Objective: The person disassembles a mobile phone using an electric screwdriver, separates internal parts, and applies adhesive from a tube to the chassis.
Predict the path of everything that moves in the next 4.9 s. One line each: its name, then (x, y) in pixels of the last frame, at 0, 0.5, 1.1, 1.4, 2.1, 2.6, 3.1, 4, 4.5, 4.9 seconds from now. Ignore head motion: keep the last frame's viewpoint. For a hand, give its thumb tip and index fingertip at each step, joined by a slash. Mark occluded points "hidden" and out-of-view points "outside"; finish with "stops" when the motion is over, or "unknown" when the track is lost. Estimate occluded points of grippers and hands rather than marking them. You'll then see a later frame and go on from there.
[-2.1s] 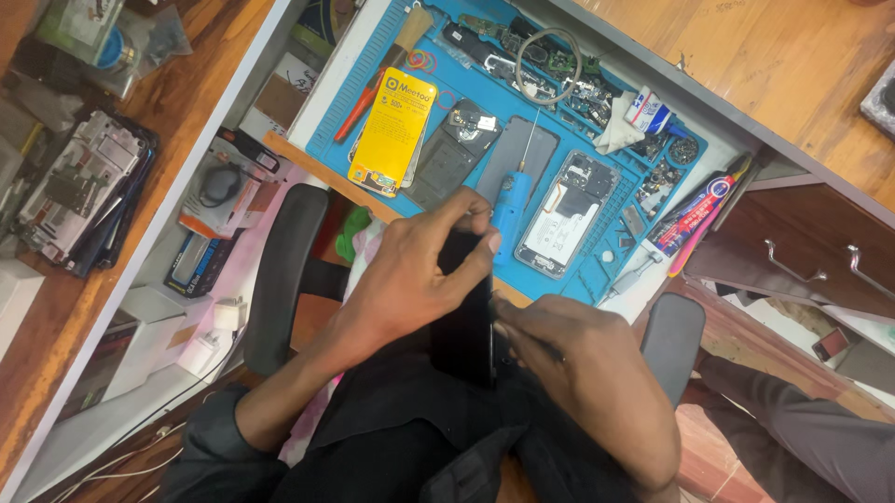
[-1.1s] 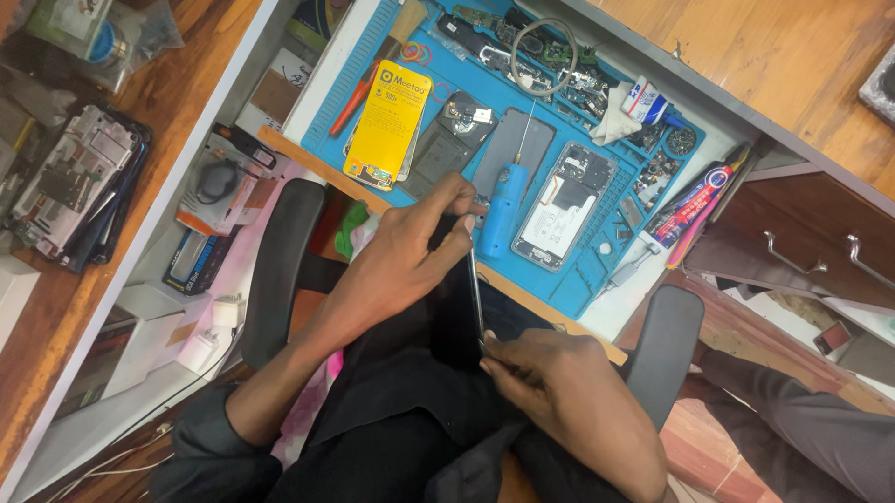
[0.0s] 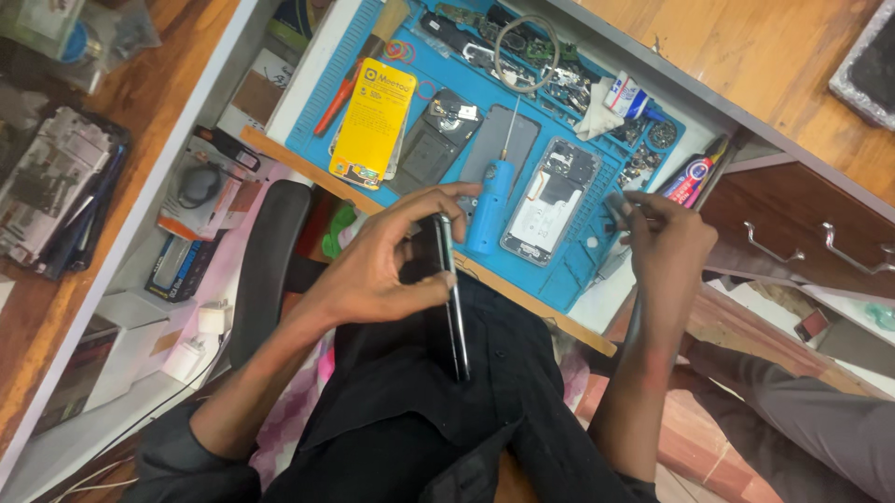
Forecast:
phone display panel with silver-white backing: (436, 296) (454, 273) (445, 274) (450, 273) (467, 262) (483, 265) (483, 272) (483, 261) (486, 268) (485, 272)
black phone chassis frame: (454, 296) (471, 275) (466, 269) (467, 266) (492, 259) (505, 259) (516, 246) (516, 234) (520, 254) (520, 260)
left hand: (445, 283)/(457, 231) (468, 288)/(456, 194) (443, 266)/(438, 190) (449, 257)/(446, 188) (493, 263)/(482, 208) (505, 267)/(504, 217) (514, 311)/(505, 202) (515, 300)/(486, 174) (492, 297)/(509, 190) (485, 319)/(521, 192)
right hand: (628, 204)/(630, 188) (468, 336)/(463, 241) (458, 313)/(462, 231) (460, 309)/(463, 231) (497, 282)/(491, 256) (508, 256)/(523, 205) (530, 255)/(522, 228) (532, 259)/(530, 225) (557, 260)/(546, 229) (550, 270)/(538, 236)

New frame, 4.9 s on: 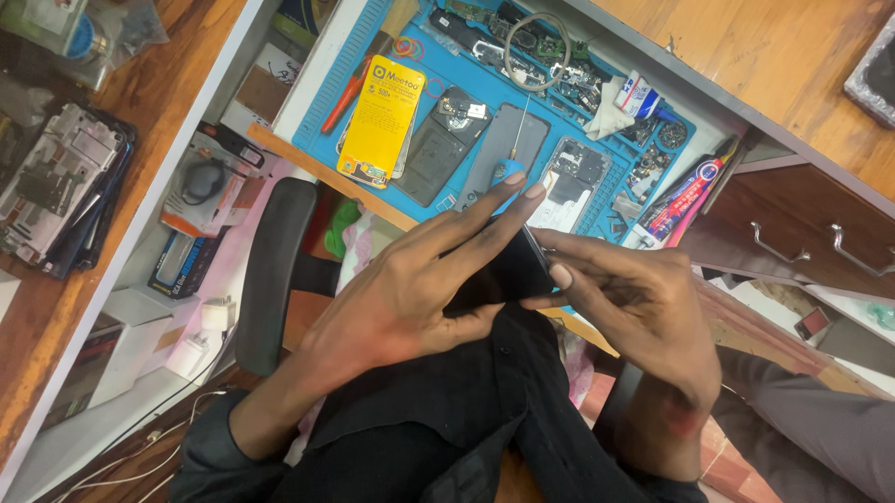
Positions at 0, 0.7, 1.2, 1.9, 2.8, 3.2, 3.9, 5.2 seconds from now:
phone display panel with silver-white backing: (492, 274) (489, 276) (492, 281) (490, 281) (487, 279) (489, 283) (456, 277) (471, 242)
black phone chassis frame: (529, 261) (526, 264) (529, 268) (525, 267) (519, 267) (518, 266) (488, 278) (563, 264)
left hand: (492, 321)/(533, 194) (485, 322)/(531, 197) (489, 331)/(530, 204) (495, 336)/(514, 192) (475, 325)/(516, 199) (479, 328)/(521, 195) (477, 275)/(502, 185) (474, 213)/(489, 159)
right hand: (558, 272)/(546, 237) (545, 280)/(534, 241) (544, 276)/(534, 236) (542, 260)/(526, 238) (532, 270)/(521, 238) (529, 256)/(525, 229) (548, 226)/(527, 202) (603, 205)/(584, 177)

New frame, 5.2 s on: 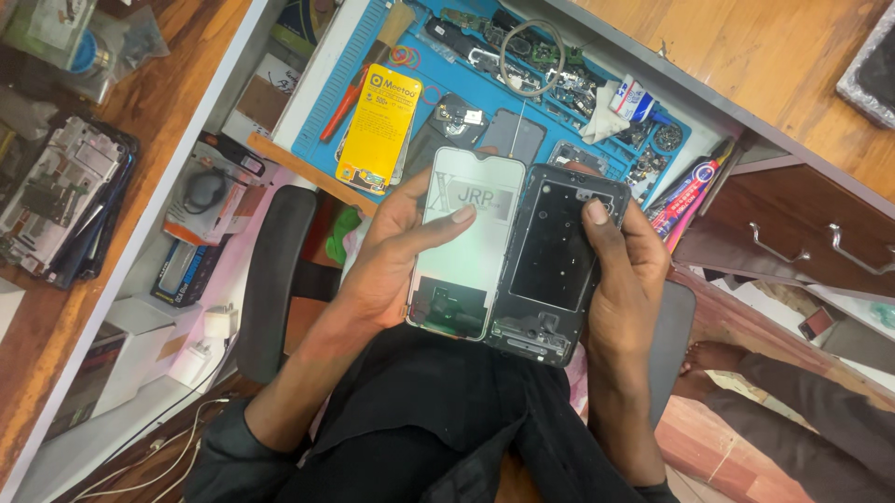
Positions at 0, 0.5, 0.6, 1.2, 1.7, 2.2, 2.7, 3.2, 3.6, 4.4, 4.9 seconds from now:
phone display panel with silver-white backing: (464, 243) (472, 241) (473, 242) (471, 254) (455, 247) (462, 161) outside outside outside stops
black phone chassis frame: (558, 265) (553, 268) (552, 270) (546, 284) (552, 291) (606, 258) (620, 264) (623, 230) (596, 210) (684, 65) (696, 10)
blue electric screwdriver: (516, 136) (516, 136) (516, 136) (516, 136) (516, 136) (516, 136) (516, 136) (516, 136) (516, 136) (516, 136) (508, 170)
left hand: (469, 216)/(484, 164) (488, 227)/(501, 165) (487, 225)/(498, 166) (476, 233)/(502, 174) (449, 225)/(476, 165) (488, 145)/(455, 75) outside outside (558, 160)/(577, 147) (519, 107)/(526, 99) (515, 209)/(486, 175)
right hand: (596, 207)/(577, 181) (615, 197)/(578, 208) (617, 198)/(584, 221) (617, 214)/(579, 218) (643, 217)/(598, 230) (698, 201)/(647, 192) (655, 212)/(628, 188) (656, 187)/(636, 160) (668, 169)/(617, 159) (699, 119)/(698, 91) (726, 48)/(740, 28)

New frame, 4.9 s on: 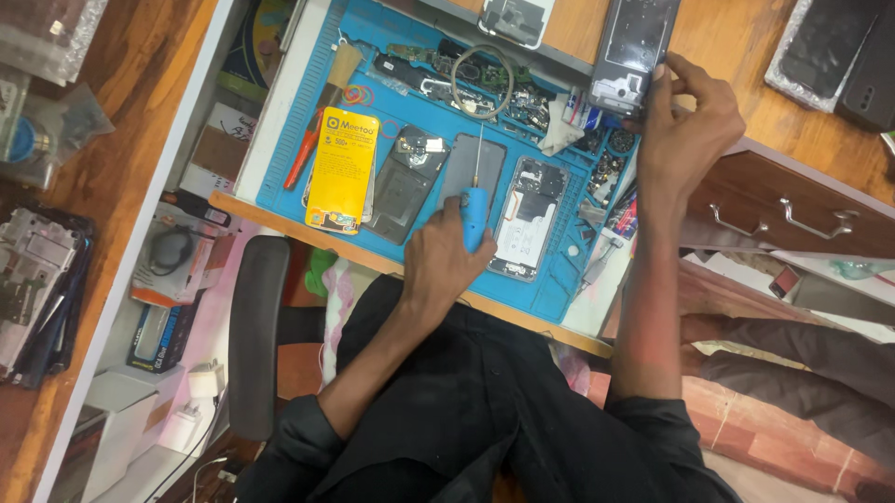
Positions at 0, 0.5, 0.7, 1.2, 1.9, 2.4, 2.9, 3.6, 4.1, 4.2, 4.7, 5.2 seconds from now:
blue electric screwdriver: (474, 218) (548, 279) (556, 289) (531, 297) (474, 344) (476, 346) (473, 353) (477, 353) (482, 356) (478, 353) (795, 332) (651, 292)
gray phone back cover: (473, 179) (473, 179) (473, 179) (471, 206) (380, 229) (380, 229) (372, 235) (366, 227) (371, 228) (368, 228) (350, 237) (357, 243)
left hand: (489, 235)/(457, 203) (504, 251)/(501, 209) (479, 205)/(475, 132) (487, 211)/(479, 158) (418, 182)/(449, 174) (417, 186)/(454, 175) (412, 181)/(454, 173) (390, 171)/(445, 166) (387, 171)/(441, 171) (389, 174)/(442, 174) (369, 180)/(416, 166) (367, 168)/(449, 175)
right hand: (668, 67)/(678, 47) (544, 246)/(542, 229) (533, 262)/(538, 237) (564, 265)/(530, 243) (474, 311)/(462, 281) (473, 309)/(464, 283) (470, 319)/(464, 281) (472, 322)/(468, 284) (471, 325)/(465, 289) (469, 325)/(464, 288) (719, 303)/(728, 288) (660, 279)/(653, 255)

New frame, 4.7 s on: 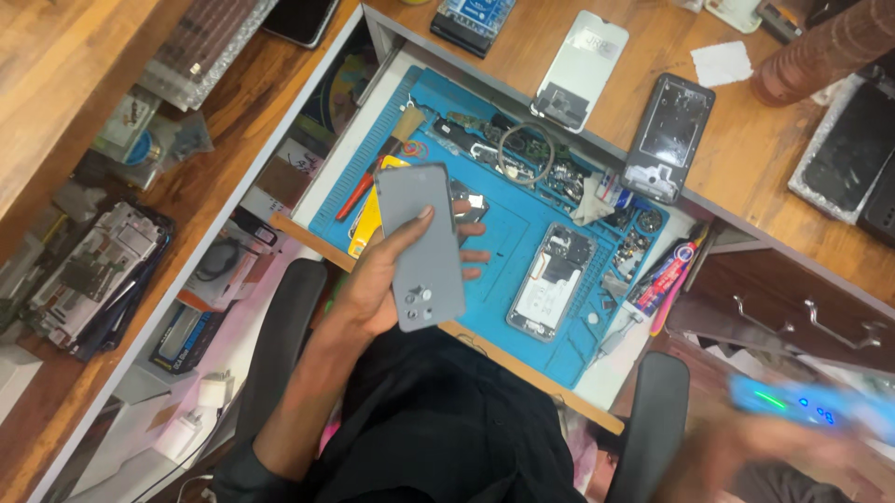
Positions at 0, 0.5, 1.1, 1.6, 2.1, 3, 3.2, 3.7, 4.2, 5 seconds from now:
blue electric screwdriver: (797, 405) (663, 343) (497, 358) (502, 356) (503, 353) (508, 350) (508, 349) (509, 348) (513, 337) (518, 337)
gray phone back cover: (421, 246) (438, 245) (443, 247) (445, 249) (452, 257) (461, 264) (460, 262) (460, 257) (471, 268) (475, 271)
left hand: (427, 209)/(464, 205) (430, 199)/(494, 215) (484, 252)/(492, 230) (485, 251)/(492, 231) (489, 257)/(498, 239) (496, 257)/(506, 239) (496, 258)/(508, 242) (496, 253)/(507, 237) (501, 265)/(516, 251) (509, 266)/(522, 239)
right hand: (726, 374)/(735, 362) (670, 340)/(665, 317) (486, 338)/(484, 303) (488, 336)/(488, 303) (488, 331)/(492, 299) (491, 333)/(504, 298) (493, 333)/(506, 299) (492, 333)/(503, 296) (497, 326)/(513, 289) (500, 330)/(517, 293)

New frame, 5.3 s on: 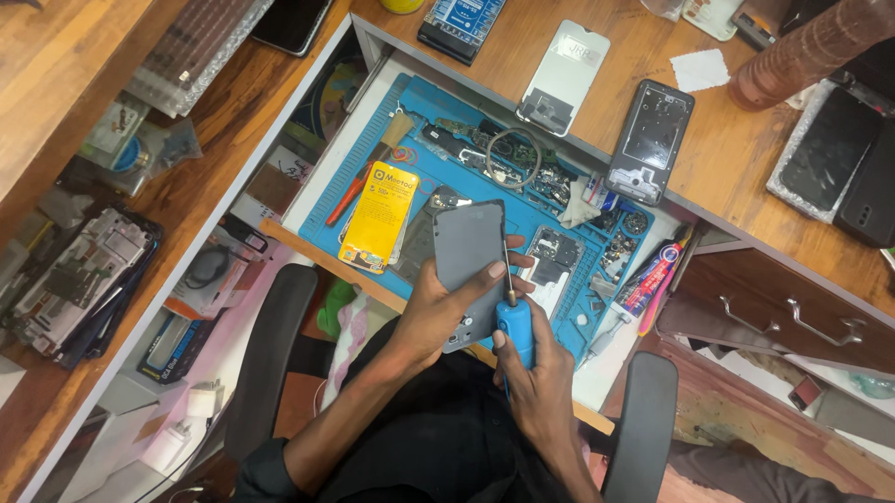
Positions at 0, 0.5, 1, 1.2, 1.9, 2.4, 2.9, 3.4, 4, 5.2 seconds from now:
blue electric screwdriver: (513, 341) (516, 338) (524, 338) (521, 338) (506, 333) (511, 335) (512, 334) (521, 328) (544, 310) (551, 319)
gray phone back cover: (470, 274) (472, 275) (473, 279) (463, 278) (452, 288) (459, 298) (454, 296) (444, 298) (429, 307) (432, 291)
left hand: (503, 268)/(516, 244) (502, 272)/(514, 243) (490, 275)/(504, 215) (466, 248)/(509, 221) (466, 253)/(497, 220) (475, 258)/(506, 228) (467, 251)/(500, 224) (467, 256)/(496, 233) (463, 273)/(499, 246) (460, 254)/(492, 213)
right hand: (497, 332)/(515, 295) (496, 328)/(516, 288) (504, 330)/(524, 292) (503, 331)/(524, 291) (487, 328)/(505, 289) (494, 328)/(510, 294) (490, 327)/(511, 287) (499, 327)/(521, 287) (528, 327)/(542, 273) (528, 325)/(542, 275)

